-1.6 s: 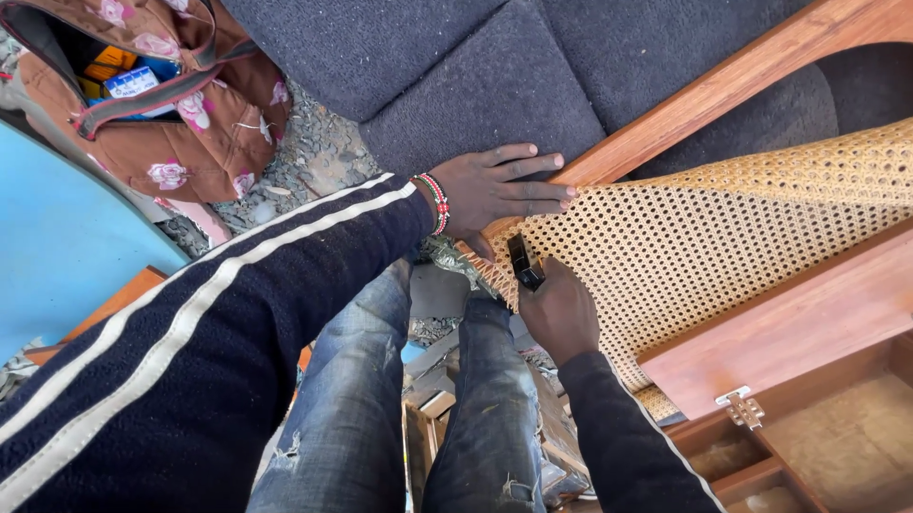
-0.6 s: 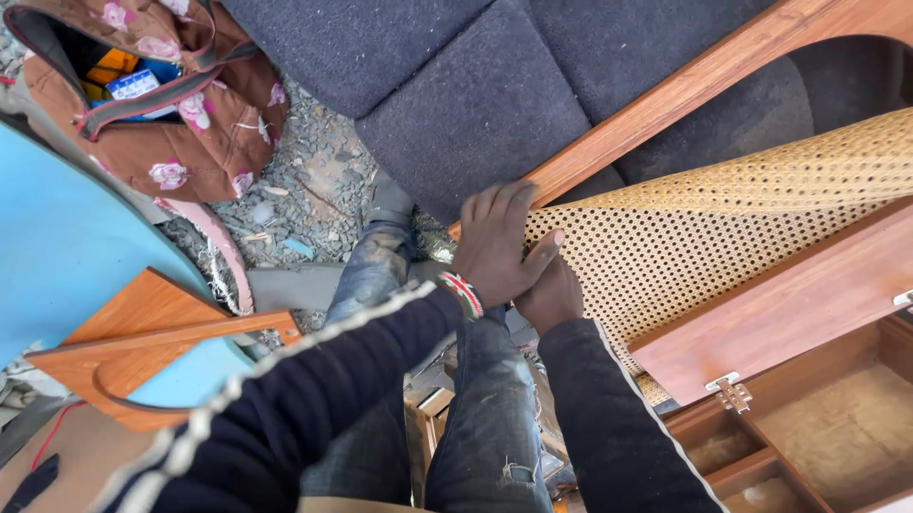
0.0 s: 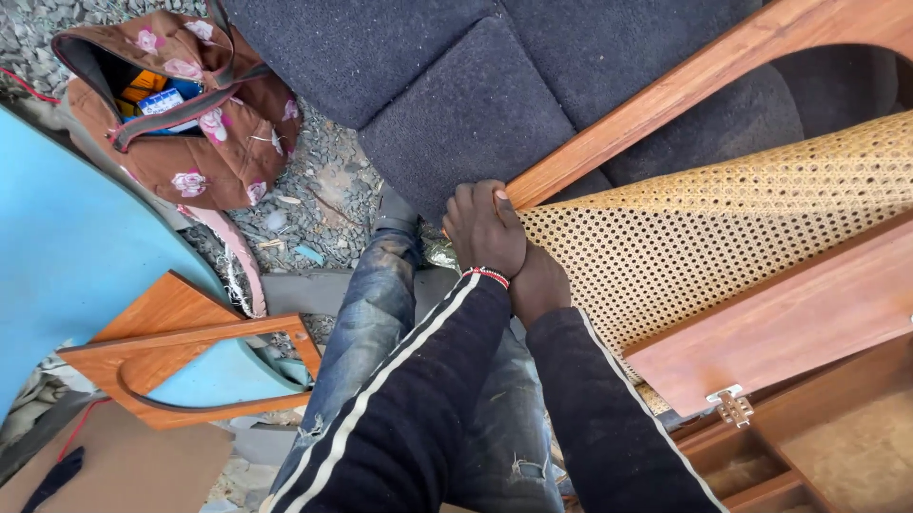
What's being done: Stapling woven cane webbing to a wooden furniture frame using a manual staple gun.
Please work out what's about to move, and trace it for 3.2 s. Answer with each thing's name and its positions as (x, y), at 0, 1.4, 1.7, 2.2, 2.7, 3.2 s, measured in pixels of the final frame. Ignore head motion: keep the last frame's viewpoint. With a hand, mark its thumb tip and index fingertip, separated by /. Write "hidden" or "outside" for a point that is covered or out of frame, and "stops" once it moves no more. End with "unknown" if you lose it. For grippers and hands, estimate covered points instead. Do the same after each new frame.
black manual staple gun: hidden hidden hidden (501, 247) (511, 255) (516, 281)
woven cane webbing sheet: (688, 234) (688, 234) (688, 234) (688, 234) (667, 243) (666, 240)
left hand: (501, 195)/(501, 195) (509, 191)/(505, 190) (509, 193)/(504, 190) (490, 186)/(505, 180) (504, 233)/(515, 182) (508, 230)/(510, 186)
right hand: (512, 272)/(510, 261) (512, 272)/(509, 263) (506, 275)/(504, 265) (503, 279)/(515, 260) (516, 278)/(529, 250) (526, 313)/(532, 292)

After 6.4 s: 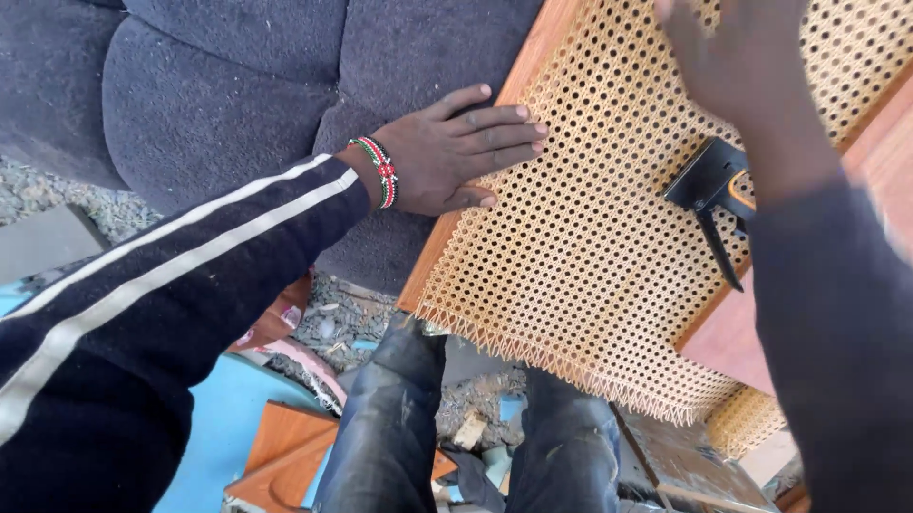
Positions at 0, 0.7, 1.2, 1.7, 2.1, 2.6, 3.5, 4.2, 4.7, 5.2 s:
black manual staple gun: (713, 188) (650, 259) (476, 293) (465, 282) (463, 283) (465, 282) (458, 280) hidden hidden hidden
woven cane webbing sheet: (628, 192) (631, 192) (610, 179) (613, 158) (614, 152) (617, 151) (625, 141) (663, 155) stops
left hand: (497, 203)/(543, 144) (458, 257)/(536, 151) (453, 248)/(515, 129) (462, 239)/(513, 123) (463, 236)/(511, 122) (469, 235)/(517, 122) (479, 223)/(521, 121) (459, 203)/(441, 182) stops

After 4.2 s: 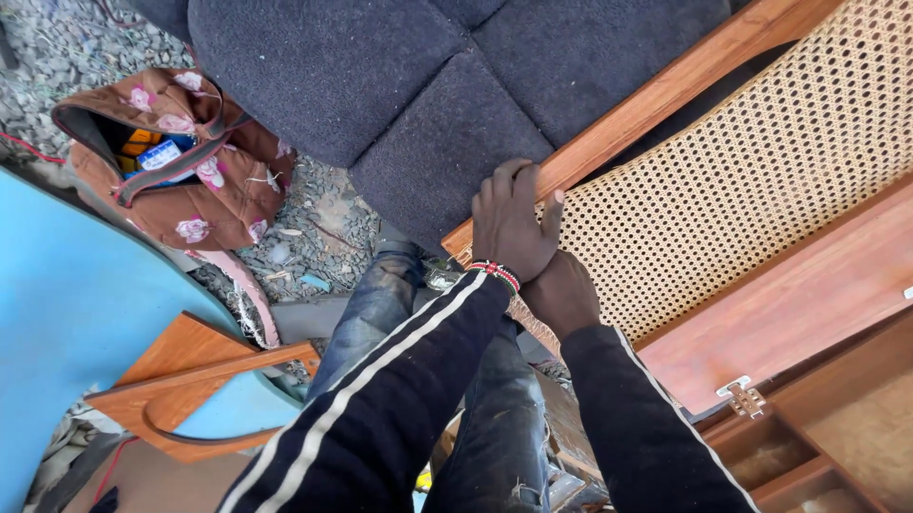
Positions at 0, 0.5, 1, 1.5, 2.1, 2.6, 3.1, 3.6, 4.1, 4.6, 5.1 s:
black manual staple gun: hidden hidden hidden (515, 260) (520, 254) (519, 286) (537, 252) stops
woven cane webbing sheet: (699, 207) (699, 207) (699, 207) (699, 207) (692, 230) (674, 220) (678, 236) (670, 225) (674, 222) (669, 221) (664, 223)
left hand: (559, 197)/(538, 172) (550, 197)/(539, 170) (550, 199)/(541, 170) (554, 210)/(535, 170) (570, 214)/(559, 147) (555, 198)/(554, 154) (560, 192)/(557, 152) (561, 191)/(554, 154) (551, 187)/(555, 153) stops
right hand: (517, 278)/(526, 271) (515, 274)/(522, 270) (522, 268)/(530, 271) (520, 282)/(528, 284) (541, 284)/(537, 283) (541, 321)/(538, 305) (543, 273)/(549, 274) (534, 268)/(544, 277) (534, 266)/(548, 280) (529, 262)/(539, 266) (528, 265)/(554, 251)

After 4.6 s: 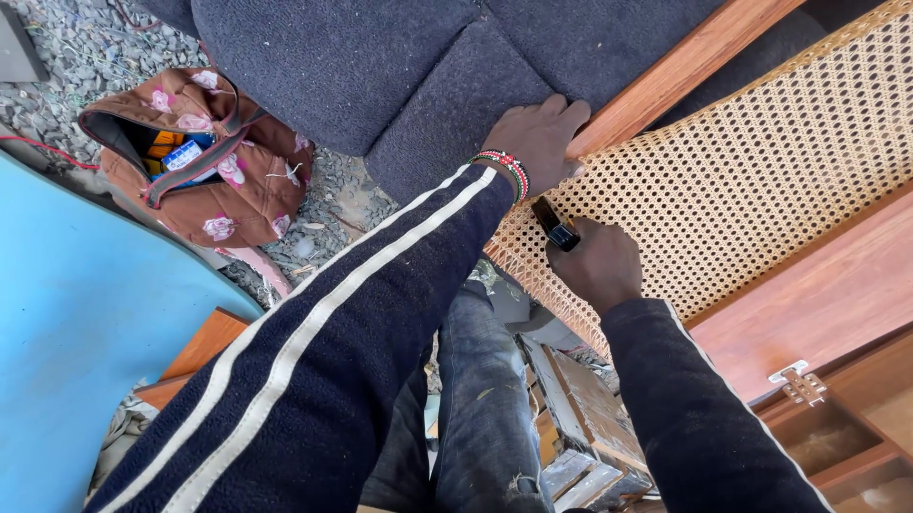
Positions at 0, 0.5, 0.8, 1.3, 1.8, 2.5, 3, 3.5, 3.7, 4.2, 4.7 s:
black manual staple gun: (558, 229) (558, 230) (558, 231) (556, 231) (575, 216) (573, 217) (574, 218) hidden hidden hidden (572, 218)
woven cane webbing sheet: (709, 194) (704, 195) (705, 198) (715, 195) (727, 192) (722, 189) (749, 181) (749, 181) (749, 181) (749, 181) (738, 190)
left hand: (576, 163)/(580, 122) (577, 168)/(578, 125) (577, 166)/(579, 126) (580, 166)/(583, 123) (585, 166)/(580, 129) (582, 162)/(581, 128) (590, 164)/(582, 124) (614, 139)/(582, 122) (613, 144)/(581, 127) (618, 149)/(582, 123) (597, 156)/(579, 117)
right hand: (554, 245)/(565, 249) (554, 248)/(581, 232) (549, 249)/(576, 238) (554, 260)/(570, 248) (573, 250)/(582, 240) (570, 245)/(582, 236) (567, 242)/(579, 234) (578, 242)/(585, 233) (578, 245)/(581, 235) (576, 238)/(579, 232) (582, 246)/(587, 248)

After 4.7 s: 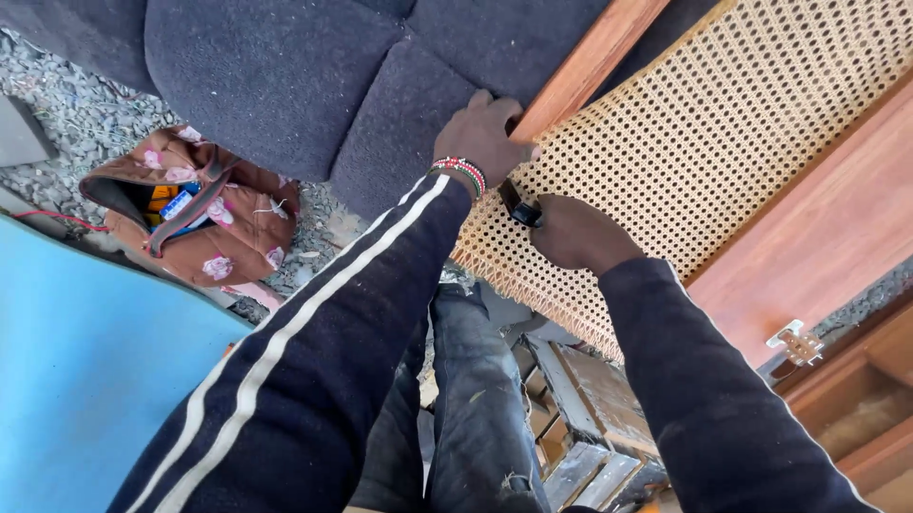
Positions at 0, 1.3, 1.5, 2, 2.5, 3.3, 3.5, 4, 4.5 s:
black manual staple gun: (522, 208) (538, 188) (537, 188) (540, 189) (541, 192) (543, 196) (543, 197) (537, 189) (558, 180)
woven cane webbing sheet: (682, 157) (683, 153) (679, 152) (684, 149) (700, 139) (700, 139) (700, 139) (690, 146) (692, 142)
left hand: (536, 146)/(516, 112) (531, 142)/(522, 117) (531, 143)/(522, 118) (533, 140)/(520, 115) (566, 123)/(521, 119) (569, 115)/(517, 116) (585, 129)/(515, 118) (545, 138)/(517, 124) (546, 135)/(526, 129)
right hand: (535, 233)/(542, 235) (534, 216)/(548, 209) (536, 225)/(547, 211) (535, 216)/(547, 206) (536, 219)/(547, 213) (529, 213)/(543, 213) (535, 221)/(547, 216) (543, 226)/(551, 220) (559, 208)/(563, 189)

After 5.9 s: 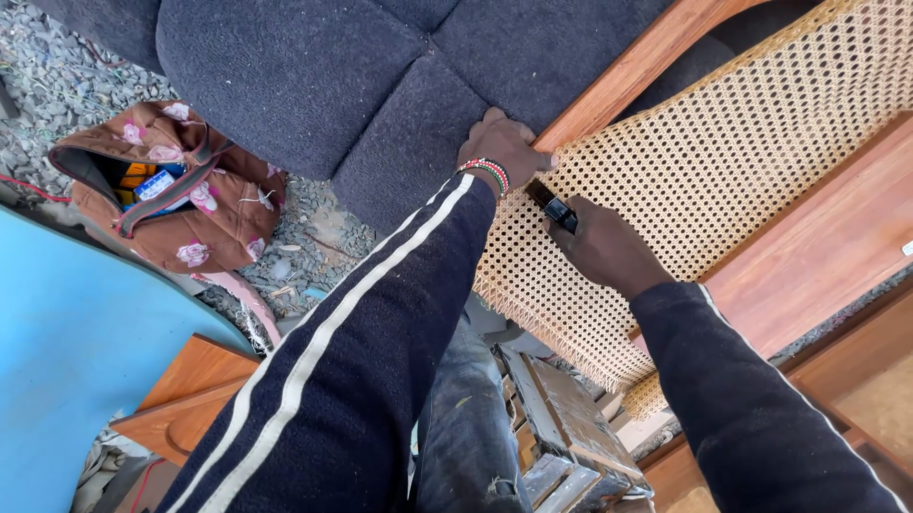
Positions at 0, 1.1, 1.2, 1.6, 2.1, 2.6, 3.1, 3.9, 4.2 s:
left hand: (555, 159)/(535, 151) (564, 155)/(534, 143) (577, 154)/(534, 149) (585, 137)/(540, 155) (577, 136)/(533, 147) (582, 136)/(532, 146) (610, 135)/(526, 150) (572, 147)/(516, 149) (574, 146)/(518, 151)

